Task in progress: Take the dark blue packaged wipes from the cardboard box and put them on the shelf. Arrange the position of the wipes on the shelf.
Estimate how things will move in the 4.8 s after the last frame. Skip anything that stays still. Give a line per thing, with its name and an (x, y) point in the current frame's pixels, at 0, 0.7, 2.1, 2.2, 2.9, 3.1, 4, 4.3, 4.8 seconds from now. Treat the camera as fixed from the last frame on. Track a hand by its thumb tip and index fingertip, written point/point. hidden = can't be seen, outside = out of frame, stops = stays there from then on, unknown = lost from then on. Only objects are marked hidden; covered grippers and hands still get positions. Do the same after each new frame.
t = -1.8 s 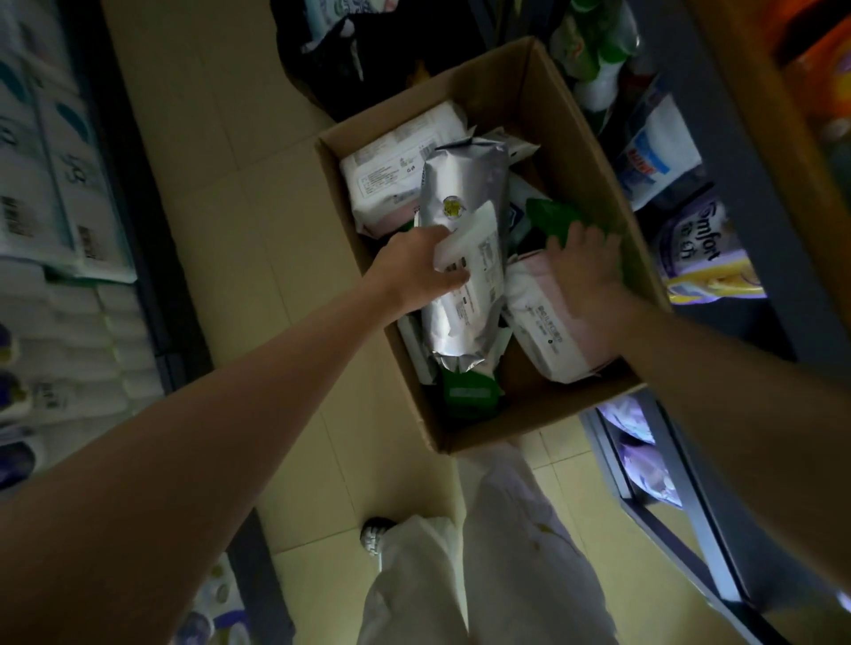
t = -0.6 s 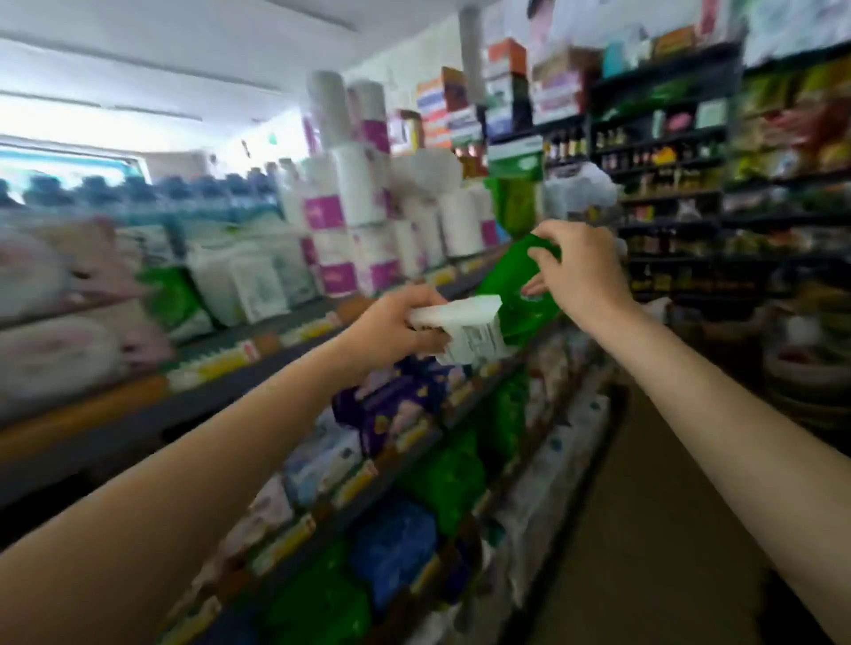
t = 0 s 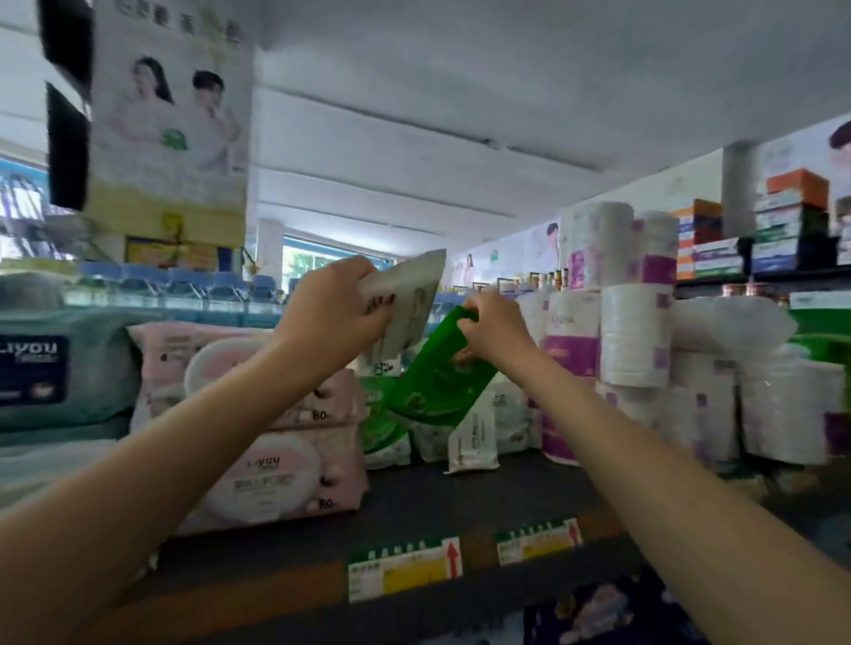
small white baby wipes pack: (403, 303) (448, 326) (495, 434) stops
small green wipes pack: (441, 376) (426, 439) (390, 432) stops
left hand: (386, 300)/(379, 296) (443, 323)/(434, 317) (410, 371)/(404, 370) (403, 371)/(401, 363) (553, 413)/(554, 395) outside/(738, 635) unknown
right hand: (467, 319)/(465, 318) (469, 316)/(457, 335) (488, 426)/(489, 375) (482, 423)/(486, 371) (542, 455)/(543, 409) outside/(744, 634) unknown

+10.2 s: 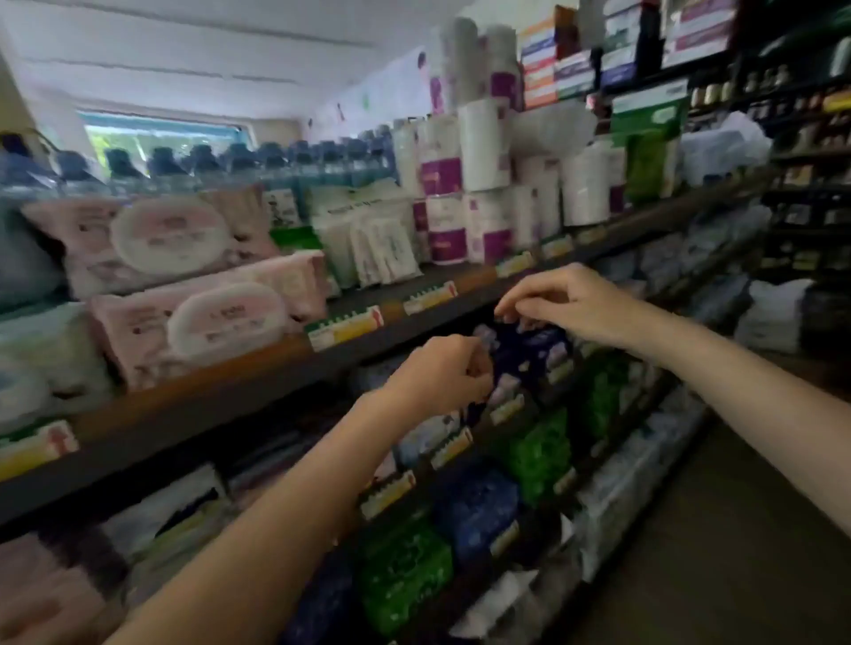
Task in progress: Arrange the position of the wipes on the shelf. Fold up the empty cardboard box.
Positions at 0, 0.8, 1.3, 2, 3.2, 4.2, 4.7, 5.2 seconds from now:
small green wipes pack: hidden hidden hidden hidden outside outside (594, 381) (401, 166)
small white baby wipes pack: hidden outside outside outside outside outside (671, 351) (477, 184)
left hand: (490, 376)/(484, 376) outside unknown

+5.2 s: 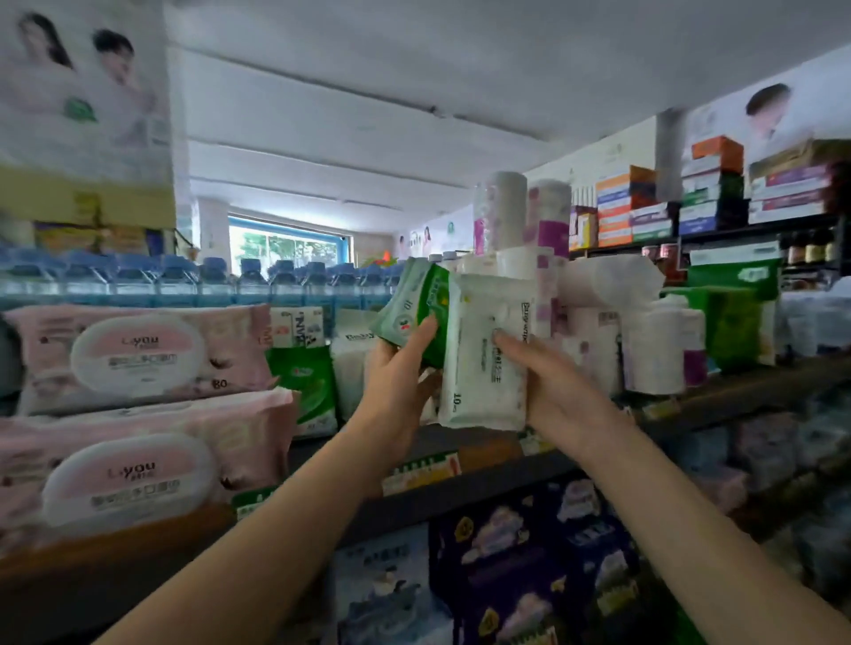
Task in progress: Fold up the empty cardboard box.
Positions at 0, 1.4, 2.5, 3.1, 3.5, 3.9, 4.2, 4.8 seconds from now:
small white baby wipes pack: hidden (425, 398) (393, 394) stops
small green wipes pack: (418, 309) (309, 381) stops
small white baby wipes pack: (487, 351) (449, 346) hidden hidden hidden hidden hidden hidden
left hand: (437, 320)/(433, 313) (418, 396)/(430, 395) (519, 403)/(515, 395) unknown
right hand: (493, 341)/(473, 327) (447, 326)/(424, 281) (526, 381)/(512, 354) unknown

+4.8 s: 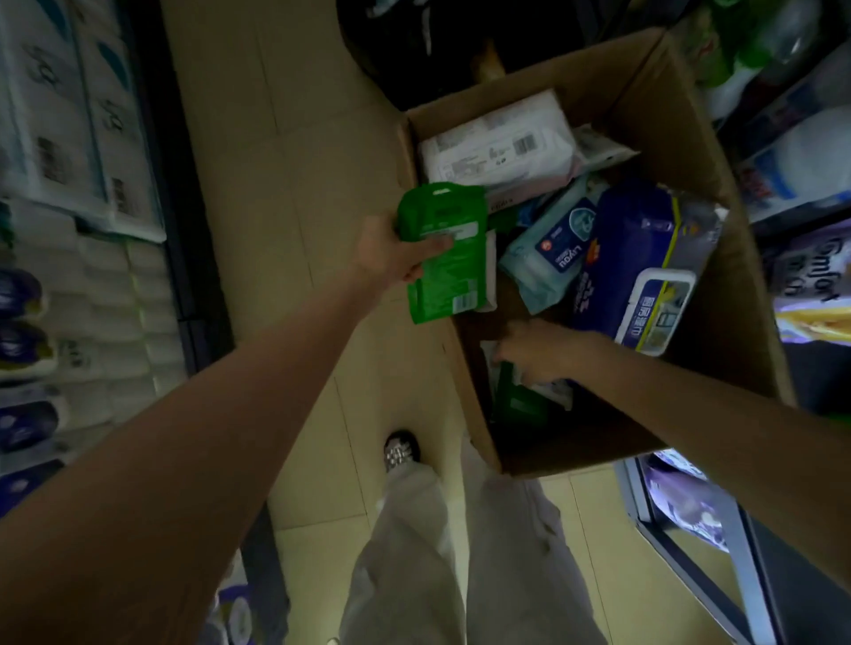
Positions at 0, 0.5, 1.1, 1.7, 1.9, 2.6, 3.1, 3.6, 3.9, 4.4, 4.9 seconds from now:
small green wipes pack: (445, 253) (447, 266) (53, 209) hidden hidden hidden hidden hidden hidden hidden hidden
small green wipes pack: (521, 402) (543, 405) (327, 120) hidden hidden hidden hidden hidden hidden hidden hidden
small white baby wipes pack: (552, 390) (552, 390) (552, 390) (552, 390) (552, 390) (552, 390) (552, 390) (552, 390) (552, 390) (552, 390) (534, 370)
left hand: (448, 241)/(434, 238) (452, 254)/(442, 253) outside/(15, 137) unknown
right hand: (520, 371)/(496, 360) (537, 388)/(525, 382) (275, 5)/(289, 38) unknown

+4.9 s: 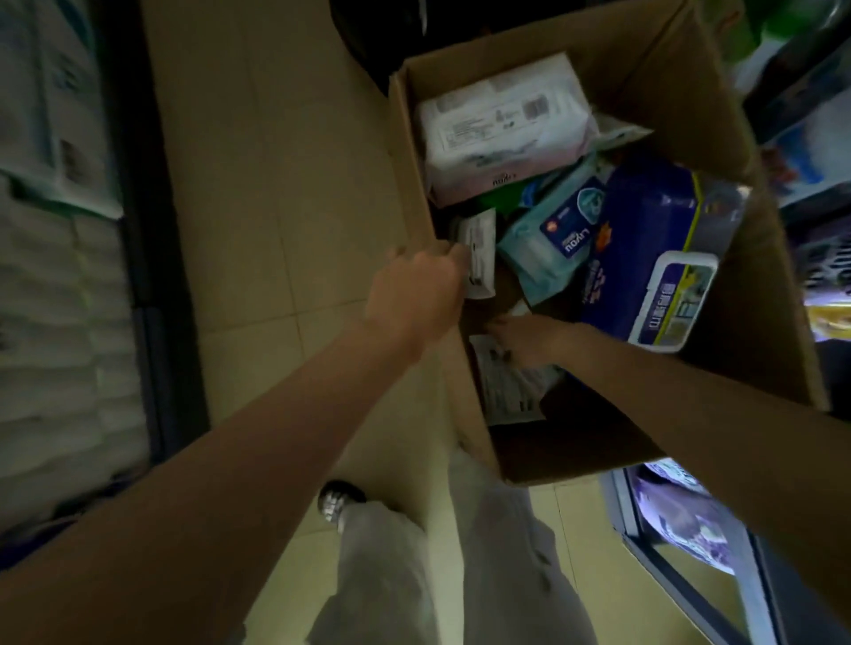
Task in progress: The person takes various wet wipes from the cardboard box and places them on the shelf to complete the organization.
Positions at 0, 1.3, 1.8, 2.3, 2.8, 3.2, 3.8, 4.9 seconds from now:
small white baby wipes pack: (535, 366) (515, 225) outside hidden hidden hidden hidden hidden
small white baby wipes pack: (503, 386) (523, 390) hidden hidden hidden hidden hidden hidden
left hand: (453, 269)/(462, 251) (508, 225)/(492, 209) outside unknown
right hand: (507, 353)/(482, 329) (531, 378)/(532, 375) unknown

